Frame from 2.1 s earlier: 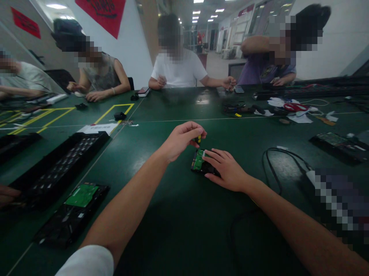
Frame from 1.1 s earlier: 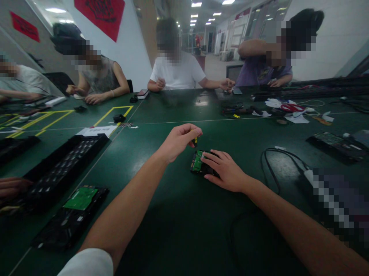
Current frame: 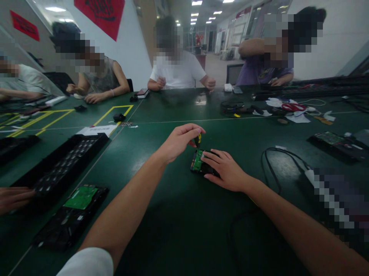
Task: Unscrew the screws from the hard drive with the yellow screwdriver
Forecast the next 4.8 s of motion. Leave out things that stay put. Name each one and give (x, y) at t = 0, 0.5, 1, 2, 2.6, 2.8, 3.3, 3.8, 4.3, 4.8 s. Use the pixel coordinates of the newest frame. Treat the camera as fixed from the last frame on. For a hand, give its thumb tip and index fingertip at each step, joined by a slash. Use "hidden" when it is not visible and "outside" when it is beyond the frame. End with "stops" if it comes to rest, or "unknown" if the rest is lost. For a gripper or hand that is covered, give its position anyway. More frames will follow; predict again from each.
left hand: (201, 130)/(205, 133) (200, 128)/(205, 132) (204, 132)/(208, 133) (200, 127)/(202, 131) (204, 130)/(203, 134) (204, 130)/(202, 134) (201, 129)/(204, 134) (201, 130)/(202, 134) (199, 128)/(201, 129) (196, 121)/(203, 131)

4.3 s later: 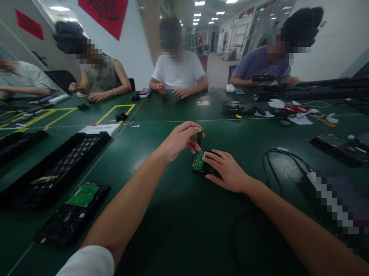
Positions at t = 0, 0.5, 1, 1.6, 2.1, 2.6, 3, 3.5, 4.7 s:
yellow and black screwdriver: (199, 138) (198, 136) (198, 139) (196, 139) (189, 138) (187, 138) (189, 137) (191, 139) (188, 130)
left hand: (201, 129)/(203, 129) (198, 121)/(205, 131) (200, 130)/(202, 130) (202, 129)/(204, 132) (190, 128)/(193, 130) (193, 129)/(194, 132) (194, 129)/(193, 130) (194, 131)/(196, 129) (195, 131)/(192, 125)
right hand: (207, 175)/(202, 159) (208, 175)/(202, 159) (208, 175)/(202, 159) (207, 175)/(202, 159) (203, 174)/(197, 158) (198, 175)/(193, 158) (198, 174)/(193, 158) (200, 176)/(195, 160) (200, 175)/(195, 160)

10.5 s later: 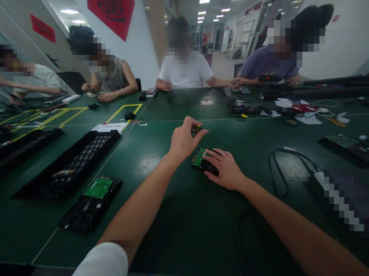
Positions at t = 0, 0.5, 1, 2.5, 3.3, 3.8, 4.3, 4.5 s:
left hand: (205, 130)/(199, 125) (198, 127)/(204, 124) (201, 130)/(199, 124) (203, 128)/(204, 124) stops

